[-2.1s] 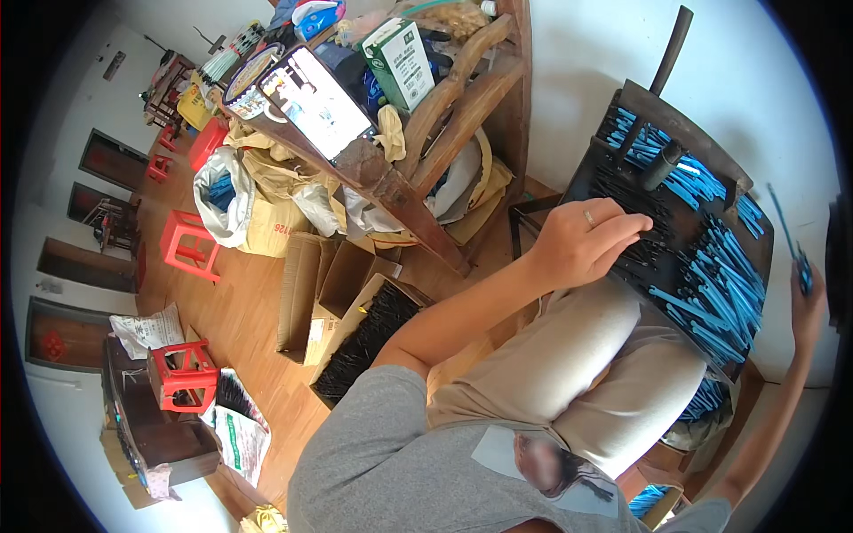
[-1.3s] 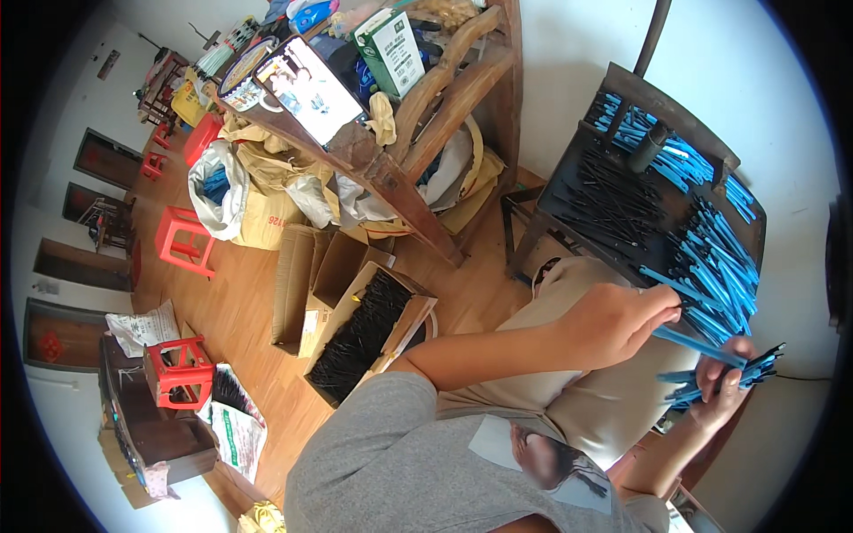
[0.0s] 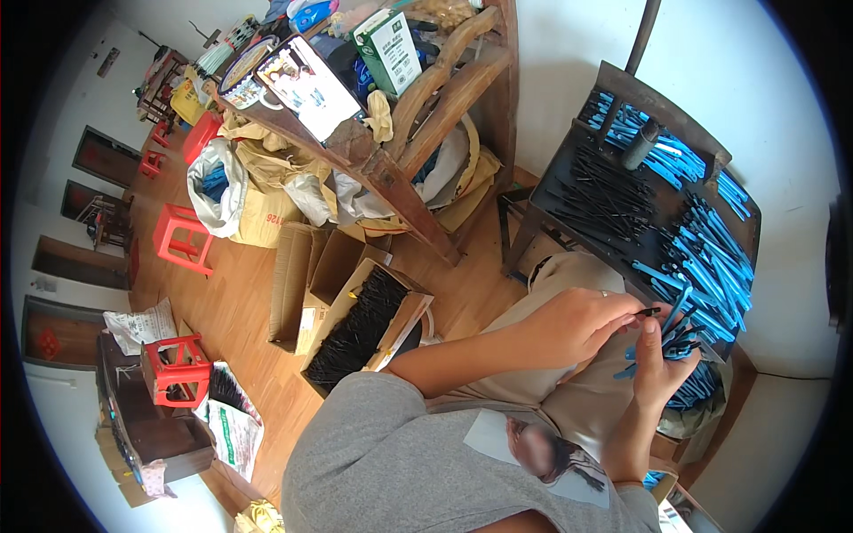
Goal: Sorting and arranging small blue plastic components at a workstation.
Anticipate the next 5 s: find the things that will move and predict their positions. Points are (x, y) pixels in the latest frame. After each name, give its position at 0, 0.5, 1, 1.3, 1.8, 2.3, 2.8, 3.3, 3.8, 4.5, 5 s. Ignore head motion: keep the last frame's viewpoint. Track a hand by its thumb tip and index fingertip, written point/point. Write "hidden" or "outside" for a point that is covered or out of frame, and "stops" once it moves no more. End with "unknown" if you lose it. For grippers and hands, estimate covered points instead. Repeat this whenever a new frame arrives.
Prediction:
bundle of blue and black plastic parts: (672, 346) (672, 348) (719, 366) (709, 366) (715, 372) (728, 376) (718, 342) (717, 262) (717, 230) (717, 229) (731, 266)
blue plastic strip: (673, 313) (674, 319) (727, 347) (716, 349) (719, 352) (727, 339) (709, 306) (703, 227) (702, 202) (699, 199) (722, 219)
thin black plastic stick: (646, 312) (646, 320) (717, 338) (691, 327) (705, 252) (708, 185) (697, 183) (675, 182) (682, 185) (681, 193) hidden
left hand: (620, 324)/(635, 313) (629, 331)/(641, 318) (695, 346)/(682, 332) (671, 327)/(667, 319) (691, 293)/(680, 288) (699, 197)/(694, 192) (690, 197)/(691, 184) (677, 186)/(674, 179) (682, 188)/(683, 181) (684, 190)/(683, 181) (684, 252)/(693, 245)
right hand: (654, 317)/(660, 306) (648, 322)/(650, 314) (713, 340)/(710, 325) (694, 348)/(700, 331) (715, 364)/(726, 319) (711, 343)/(731, 323) (697, 310)/(715, 292) (703, 253)/(714, 228) (699, 221)/(712, 202) (698, 220)/(708, 202) (709, 235)/(722, 219)

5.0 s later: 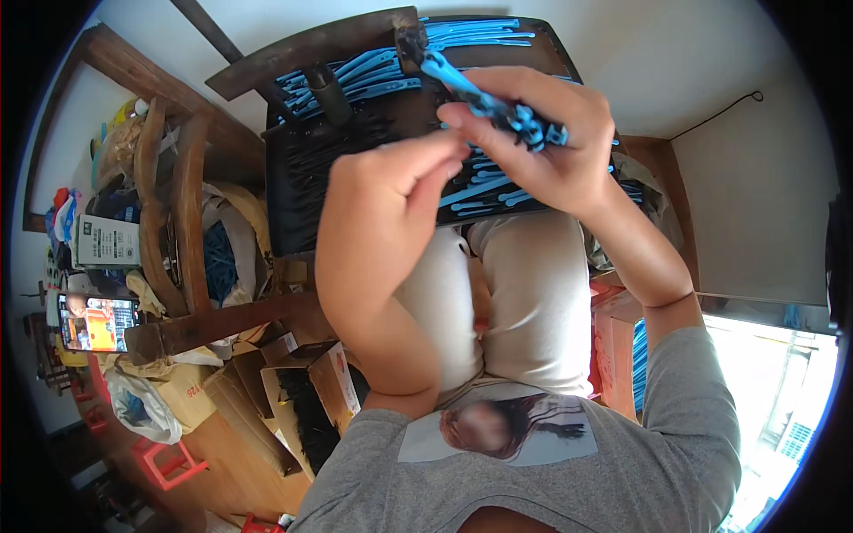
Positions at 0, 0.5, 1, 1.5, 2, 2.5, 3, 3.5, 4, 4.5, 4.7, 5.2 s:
bundle of blue and black plastic parts: (522, 124) (661, 37) (565, 14) (538, 34) (531, 29) (529, 32) (548, 35) (627, 45) (653, 235) (586, 224) (546, 242) (575, 226)
blue plastic strip: hidden hidden hidden hidden hidden hidden hidden (544, 46) (544, 271) (507, 248) (497, 250) (551, 228)
left hand: (450, 160)/(456, 142) (465, 171)/(484, 137) (348, 251)/(353, 231) (393, 304)/(392, 288) (411, 282)/(414, 266) (421, 272)/(420, 253) (425, 273)/(426, 258) (428, 268)/(435, 249) (478, 303)/(498, 295) (464, 316)/(475, 308) (463, 309)/(474, 301) (346, 236)/(339, 219)
right hand: (459, 118)/(458, 84) (619, 14)/(614, 15) (528, 2)/(545, 11) (535, 39)/(537, 25) (528, 38)/(528, 24) (526, 41)/(522, 25) (540, 47)/(539, 38) (600, 49)/(612, 50) (609, 248)/(613, 234) (585, 213)/(547, 151) (528, 223)/(500, 187) (570, 202)/(530, 163)

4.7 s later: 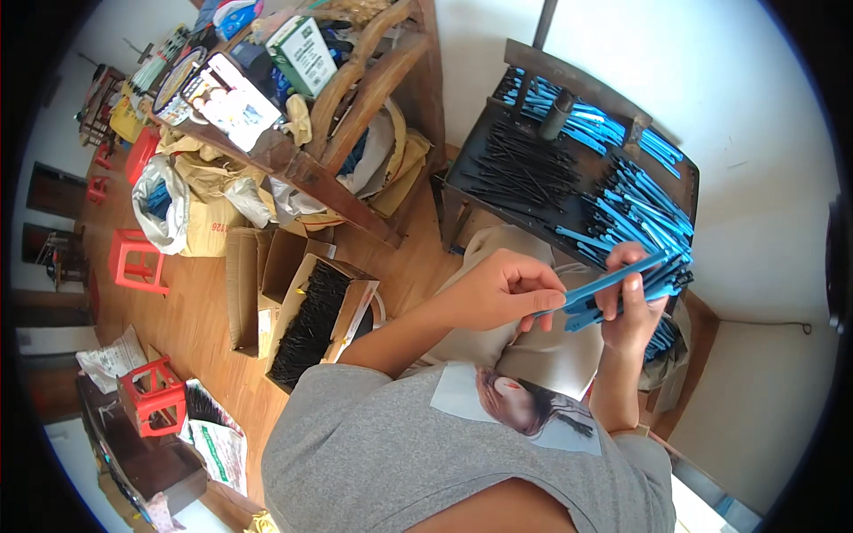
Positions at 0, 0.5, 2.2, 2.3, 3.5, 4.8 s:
bundle of blue and black plastic parts: (632, 296) (651, 297) (640, 191) (641, 191) (639, 211) (669, 162)
blue plastic strip: (602, 282) (639, 290) (628, 167) (628, 168) (619, 178) hidden
left hand: (560, 304)/(563, 306) (511, 209)/(516, 195) (600, 159)/(600, 151) (600, 159)/(600, 151) (602, 191)/(606, 180) (523, 204)/(538, 196)
right hand: (633, 277)/(626, 250) (658, 282)/(650, 248) (636, 205)/(636, 162) (637, 205)/(637, 162) (622, 202)/(627, 167) (664, 169)/(670, 161)

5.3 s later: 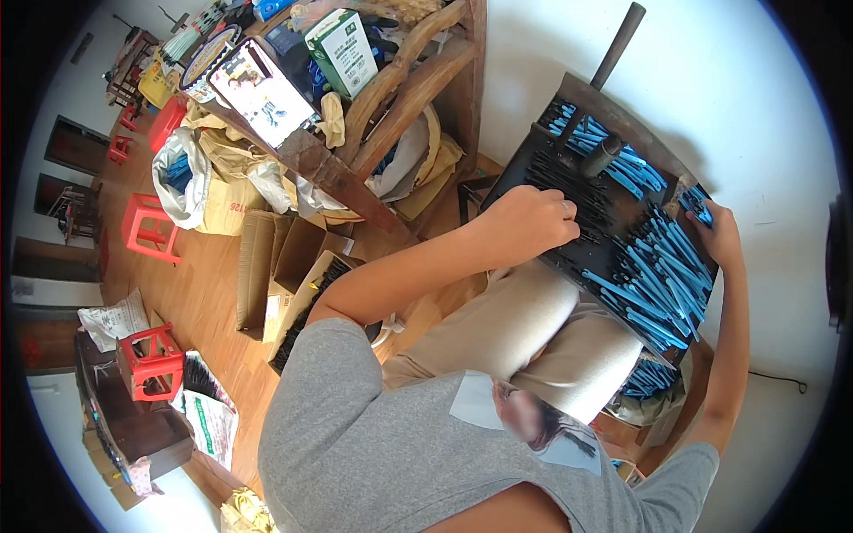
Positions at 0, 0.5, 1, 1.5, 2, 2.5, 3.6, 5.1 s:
bundle of blue and black plastic parts: (698, 208) (701, 218) (733, 255) (674, 351) (646, 333) (680, 282) (677, 266) (734, 346)
blue plastic strip: hidden hidden (732, 218) (672, 305) (629, 275) (666, 235) (658, 215) hidden
thin black plastic stick: hidden hidden (587, 203) (535, 253) (584, 174) (637, 201) (636, 206) hidden
left hand: (555, 236)/(568, 233) (571, 232)/(580, 225) (576, 213)/(579, 199) (529, 263)/(535, 249) (588, 189)/(590, 176) (641, 200)/(641, 191) (640, 202)/(639, 194) (623, 271)/(630, 267)
right hand: (692, 214)/(700, 210) (697, 227)/(703, 221) (731, 255)/(738, 228) (669, 333)/(679, 300) (639, 325)/(641, 282) (676, 292)/(677, 248) (671, 271)/(670, 225) (716, 310)/(727, 319)

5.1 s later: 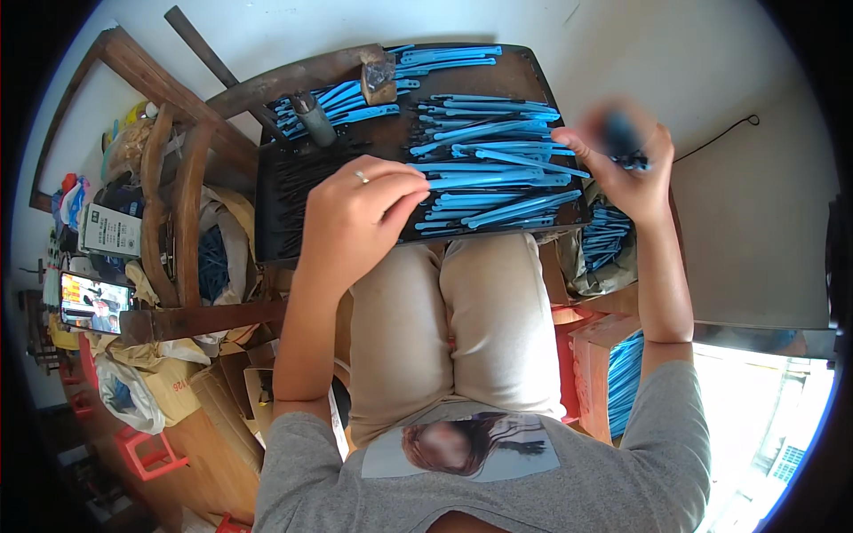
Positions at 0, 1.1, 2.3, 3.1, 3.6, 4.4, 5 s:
bundle of blue and black plastic parts: (622, 144) (500, 55) (601, 205) (596, 245) (533, 274) (484, 277) (464, 255)
blue plastic strip: hidden hidden hidden (470, 241) (488, 267) (469, 263) (425, 261)
left hand: (418, 194)/(417, 184) (445, 203)/(432, 186) (446, 252)/(417, 201) (384, 268)/(425, 275) (430, 294)/(458, 322) (345, 424)/(313, 438) (217, 470)/(148, 485)
right hand: (561, 130)/(585, 126) (498, 68)/(498, 53) (581, 208)/(579, 193) (622, 249)/(592, 151) (528, 275)/(496, 223) (475, 280)/(444, 260) (429, 296)/(408, 285)

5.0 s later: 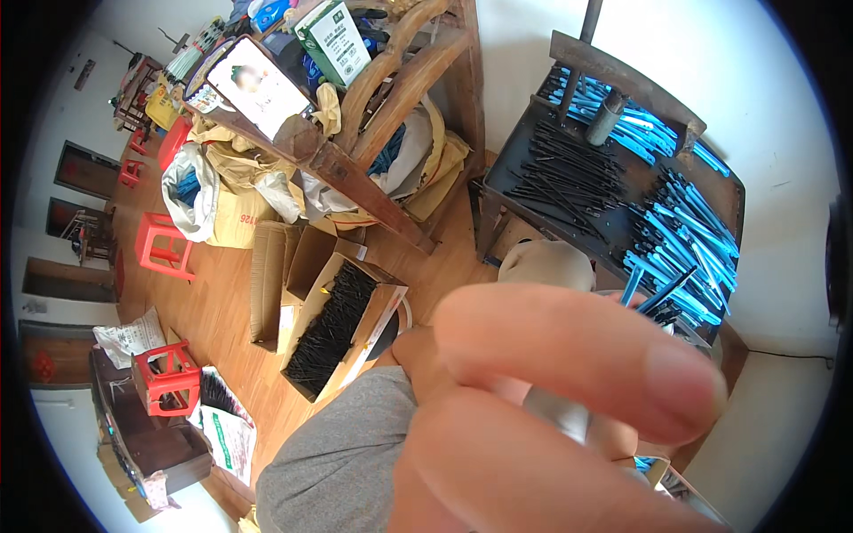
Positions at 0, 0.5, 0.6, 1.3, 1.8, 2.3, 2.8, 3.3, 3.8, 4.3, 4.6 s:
bundle of blue and black plastic parts: (658, 306) (648, 311) (638, 311) (618, 314) (622, 329) (624, 334) (621, 332) (642, 324) stops
blue plastic strip: (629, 290) (618, 297) (608, 297) (593, 312) (596, 328) (598, 333) (592, 330) (623, 322) (628, 316) (627, 316) (621, 320)
thin black plastic stick: hidden hidden hidden hidden hidden hidden hidden (608, 222) (631, 287) (626, 286) (610, 296)
left hand: (605, 370)/(566, 364) (588, 428)/(576, 384) (561, 424)/(542, 364) (559, 498)/(476, 531) (542, 228)/(564, 228) (561, 213)/(579, 206) (566, 195)/(578, 188) (593, 224)/(606, 217) (597, 289)/(620, 278) (594, 293)/(612, 279) (580, 308)/(592, 295)
right hand: (620, 318)/(597, 297) (599, 315)/(580, 300) (597, 316)/(580, 303) (587, 316)/(573, 304) (595, 321)/(579, 302) (593, 329)/(580, 305) (588, 326)/(577, 304) (631, 309)/(621, 285) (633, 294)/(632, 280) (626, 292)/(624, 286) (619, 298)/(621, 288)

